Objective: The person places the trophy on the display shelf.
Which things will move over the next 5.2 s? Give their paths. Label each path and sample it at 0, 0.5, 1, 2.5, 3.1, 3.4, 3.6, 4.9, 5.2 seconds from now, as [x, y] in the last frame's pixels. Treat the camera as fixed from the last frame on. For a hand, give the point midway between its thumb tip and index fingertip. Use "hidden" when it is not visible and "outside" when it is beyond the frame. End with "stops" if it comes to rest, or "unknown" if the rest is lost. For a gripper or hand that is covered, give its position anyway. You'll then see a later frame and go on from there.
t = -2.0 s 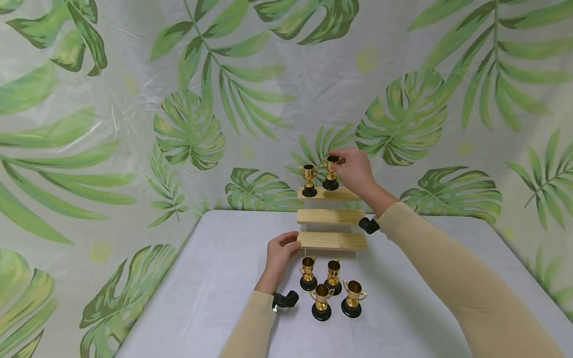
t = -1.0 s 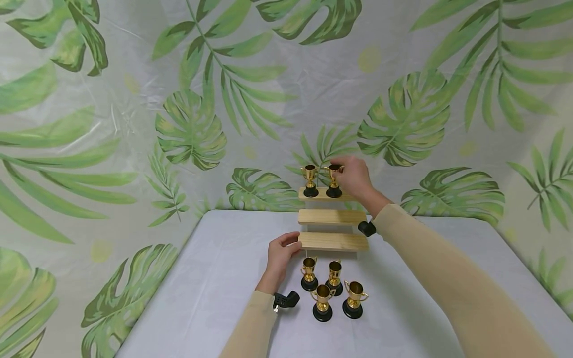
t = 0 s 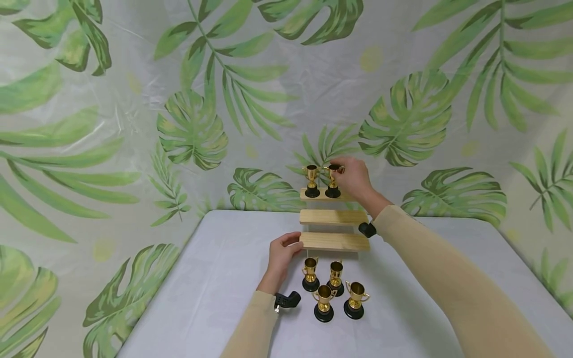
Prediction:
right hand: [334, 168] [335, 166] [341, 164] [349, 182] [355, 209] [358, 223] [357, 232] [352, 278] [352, 284]

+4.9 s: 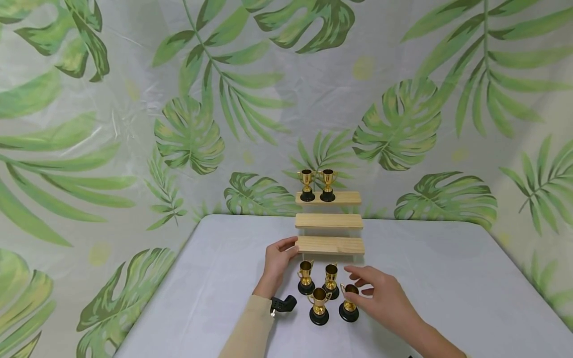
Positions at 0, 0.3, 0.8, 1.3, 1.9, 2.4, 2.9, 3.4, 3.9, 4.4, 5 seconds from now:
small gold trophy with black base: [350, 303] [350, 303] [350, 303] [350, 303] [349, 304] [350, 304] [349, 304] [348, 302] [354, 292] [356, 287] [357, 279]
right hand: [346, 280] [346, 286] [348, 292] [347, 291] [346, 291] [347, 292] [347, 292] [346, 291] [351, 279] [354, 273] [355, 268]

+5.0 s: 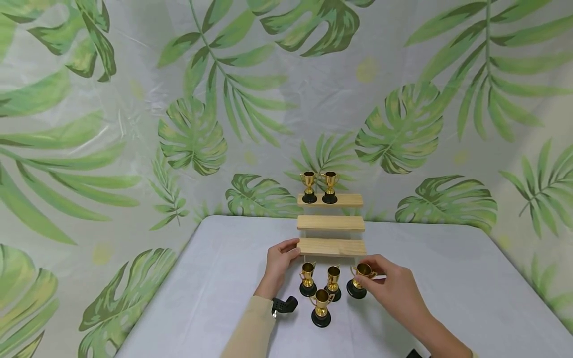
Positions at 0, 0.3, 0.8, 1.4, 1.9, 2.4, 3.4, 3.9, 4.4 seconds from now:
small gold trophy with black base: [360, 280] [361, 275] [362, 267] [361, 256] [358, 248] [358, 240] [361, 222] [360, 214] [357, 205]
right hand: [358, 269] [360, 264] [361, 254] [361, 244] [359, 237] [359, 230] [362, 211] [359, 202] [357, 193]

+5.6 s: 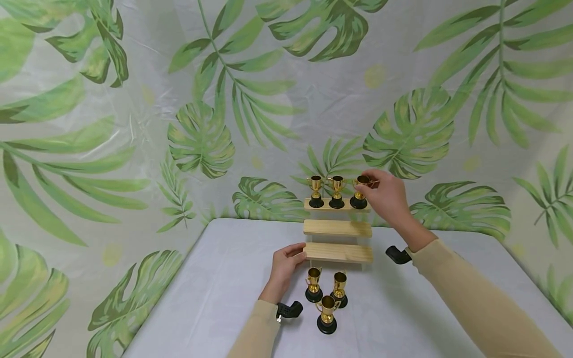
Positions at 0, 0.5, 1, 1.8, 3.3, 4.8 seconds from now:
right hand: [361, 181] [361, 175] [360, 173] [359, 179] [364, 174] [365, 204]

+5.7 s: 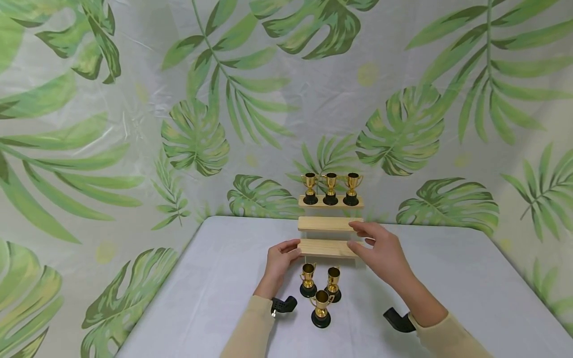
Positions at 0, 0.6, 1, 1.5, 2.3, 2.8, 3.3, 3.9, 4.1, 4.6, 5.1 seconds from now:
right hand: [351, 232] [342, 250] [335, 261] [329, 273] [329, 274] [329, 275] [331, 275] [331, 277] [331, 276] [332, 276] [333, 269]

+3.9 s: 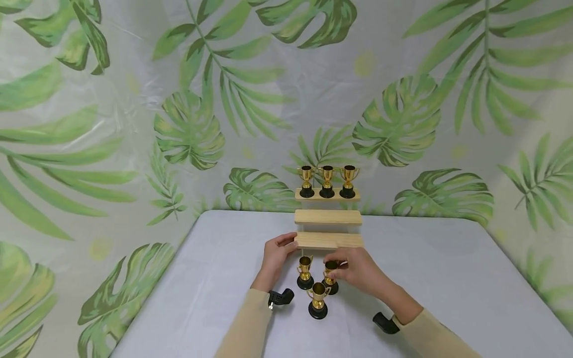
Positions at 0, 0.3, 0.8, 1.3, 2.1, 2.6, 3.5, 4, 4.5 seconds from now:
small gold trophy with black base: [330, 277] [331, 277] [331, 277] [332, 272] [335, 264] [334, 256] [330, 238] [327, 230] [326, 222]
right hand: [328, 269] [329, 268] [329, 268] [331, 261] [333, 253] [332, 244] [328, 228] [326, 219] [325, 211]

